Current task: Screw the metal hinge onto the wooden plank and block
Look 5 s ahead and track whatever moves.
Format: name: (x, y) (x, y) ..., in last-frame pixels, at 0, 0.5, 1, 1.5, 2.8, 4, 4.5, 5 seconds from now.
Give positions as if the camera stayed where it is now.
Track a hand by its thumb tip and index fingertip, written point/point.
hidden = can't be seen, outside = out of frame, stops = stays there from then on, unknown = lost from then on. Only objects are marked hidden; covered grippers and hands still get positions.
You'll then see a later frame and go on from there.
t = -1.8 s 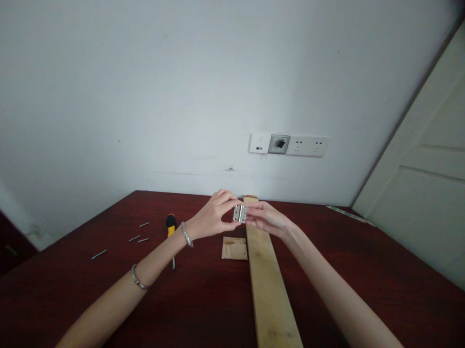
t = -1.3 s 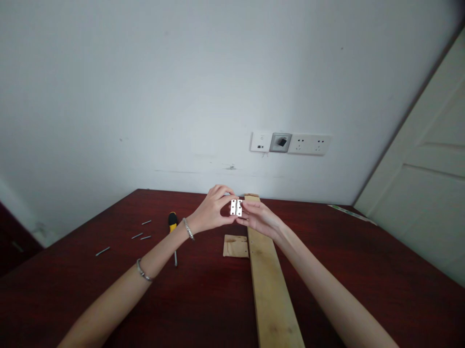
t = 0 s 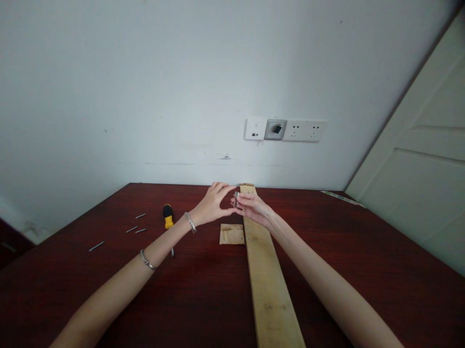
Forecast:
left hand: (233, 209)/(239, 190) (234, 208)/(238, 195) (234, 210)/(239, 198) (233, 210)/(235, 197) (232, 199)/(233, 198) (235, 197)/(236, 198) (238, 216)/(238, 187) (236, 213)/(238, 190)
right hand: (236, 199)/(235, 197) (234, 199)/(233, 198) (231, 203)/(233, 198) (237, 200)/(236, 199) (251, 180)/(248, 185) (236, 202)/(235, 207) (237, 203)/(240, 207) (240, 202)/(241, 205)

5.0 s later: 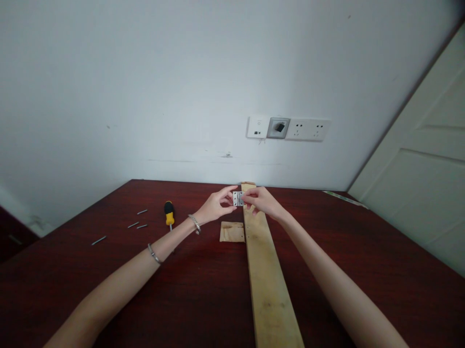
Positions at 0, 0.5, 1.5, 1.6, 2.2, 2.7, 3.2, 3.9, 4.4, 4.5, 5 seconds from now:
metal hinge: (238, 198) (236, 200) (243, 225) (243, 226) (246, 234) stops
left hand: (237, 211)/(239, 188) (237, 210)/(240, 195) (244, 233)/(245, 223) (244, 233)/(244, 223) (245, 241)/(245, 233) (244, 240)/(245, 233) (244, 241)/(245, 233) (245, 242)/(246, 233) (243, 246)/(246, 227) stops
right hand: (241, 200)/(242, 203) (237, 202)/(240, 204) (246, 235)/(244, 214) (245, 234)/(243, 214) (254, 238)/(246, 226) (251, 239)/(244, 228) stops

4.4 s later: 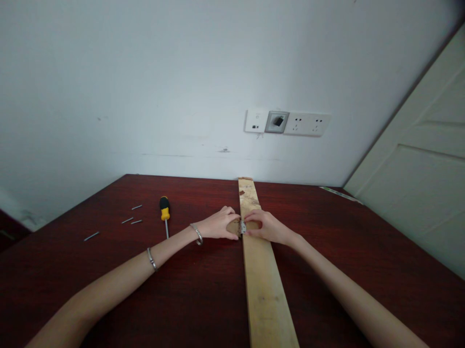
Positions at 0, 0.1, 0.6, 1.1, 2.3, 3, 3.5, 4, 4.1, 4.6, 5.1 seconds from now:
silver screw: (92, 237) (92, 237) (92, 237) (92, 237) (92, 237) (92, 237) (92, 237) (92, 237) (90, 237) (101, 228) (196, 200)
left hand: (238, 241)/(243, 222) (238, 241)/(242, 222) (236, 242)/(242, 220) (236, 243)/(242, 219) (236, 243)/(242, 219) (240, 224)/(245, 208) (184, 196)/(188, 193) (99, 228)/(96, 230) (94, 235)/(90, 236) (94, 231)/(93, 232) (193, 203)/(193, 204)
right hand: (246, 232)/(242, 225) (246, 233)/(242, 224) (246, 233)/(242, 224) (246, 233)/(242, 223) (247, 233)/(242, 222) (259, 209)/(255, 211) (263, 211)/(258, 210) (261, 212)/(259, 213) (261, 213)/(259, 213) (261, 212)/(258, 213) (251, 211)/(248, 210)

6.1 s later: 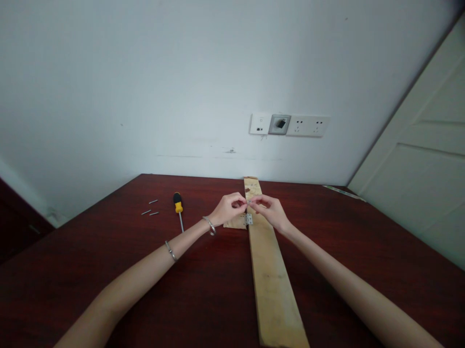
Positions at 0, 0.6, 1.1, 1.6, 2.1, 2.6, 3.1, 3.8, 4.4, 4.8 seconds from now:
silver screw: (247, 202) (252, 207) (249, 214) (248, 217) (248, 216) hidden hidden hidden hidden hidden
silver screw: (154, 214) (154, 214) (154, 214) (154, 214) (154, 214) (154, 213) (154, 213) (166, 206) (235, 191) (244, 197)
left hand: (247, 206)/(247, 208) (243, 201)/(245, 202) (241, 200)/(243, 201) (241, 201)/(243, 202) (241, 201)/(243, 202) (203, 193)/(204, 191) (148, 213)/(148, 213) (163, 209)/(161, 210) (235, 194)/(232, 196) (244, 201)/(241, 203)
right hand: (250, 204)/(250, 203) (251, 208)/(251, 209) (250, 211)/(250, 213) (249, 214)/(249, 214) (250, 216)/(249, 211) (257, 209)/(254, 208) (257, 209)/(254, 210) (257, 209)/(254, 210) (254, 199)/(251, 200) (249, 199)/(247, 198)

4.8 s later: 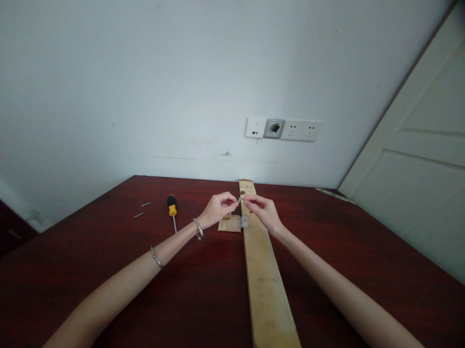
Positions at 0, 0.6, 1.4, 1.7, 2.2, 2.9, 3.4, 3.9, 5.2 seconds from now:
silver screw: (239, 200) (241, 207) (247, 221) (246, 222) (247, 221) hidden hidden hidden hidden
silver screw: (139, 215) (139, 215) (139, 215) (139, 215) (139, 215) (139, 215) (141, 214) (162, 202) (240, 198)
left hand: (239, 204)/(236, 207) (240, 209)/(241, 209) (227, 198)/(228, 199) (226, 198)/(228, 199) (225, 198)/(227, 199) (160, 196)/(161, 193) (140, 218)/(138, 216) (159, 204)/(158, 206) (237, 210)/(238, 202)
right hand: (244, 202)/(242, 201) (243, 207)/(244, 209) (246, 222)/(246, 222) (246, 224)/(246, 224) (248, 224)/(247, 221) (259, 211)/(256, 210) (258, 213)/(255, 213) (254, 210)/(252, 210) (240, 199)/(240, 201)

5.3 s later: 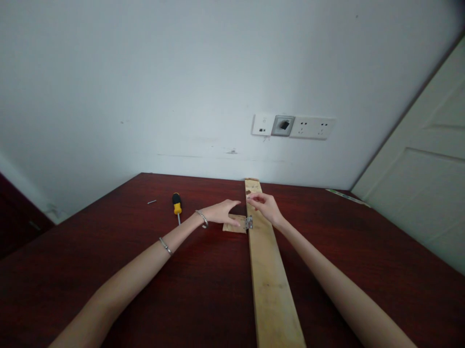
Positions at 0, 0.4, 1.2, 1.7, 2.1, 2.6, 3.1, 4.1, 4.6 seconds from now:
silver screw: (248, 199) (246, 211) (247, 215) (245, 216) (245, 217) (245, 217) (245, 217) hidden hidden
left hand: (240, 226)/(244, 205) (239, 234)/(246, 210) (240, 235)/(249, 207) (241, 235)/(249, 206) (241, 234)/(248, 203) (241, 233)/(247, 202) (241, 233)/(248, 203) (212, 203)/(215, 197) (153, 203)/(155, 203)
right hand: (247, 200)/(247, 202) (248, 207)/(247, 209) (246, 213)/(246, 213) (246, 215)/(245, 214) (245, 215)/(245, 216) (245, 216)/(244, 217) (245, 217)/(244, 214) (263, 209)/(262, 211) (266, 216)/(263, 219)

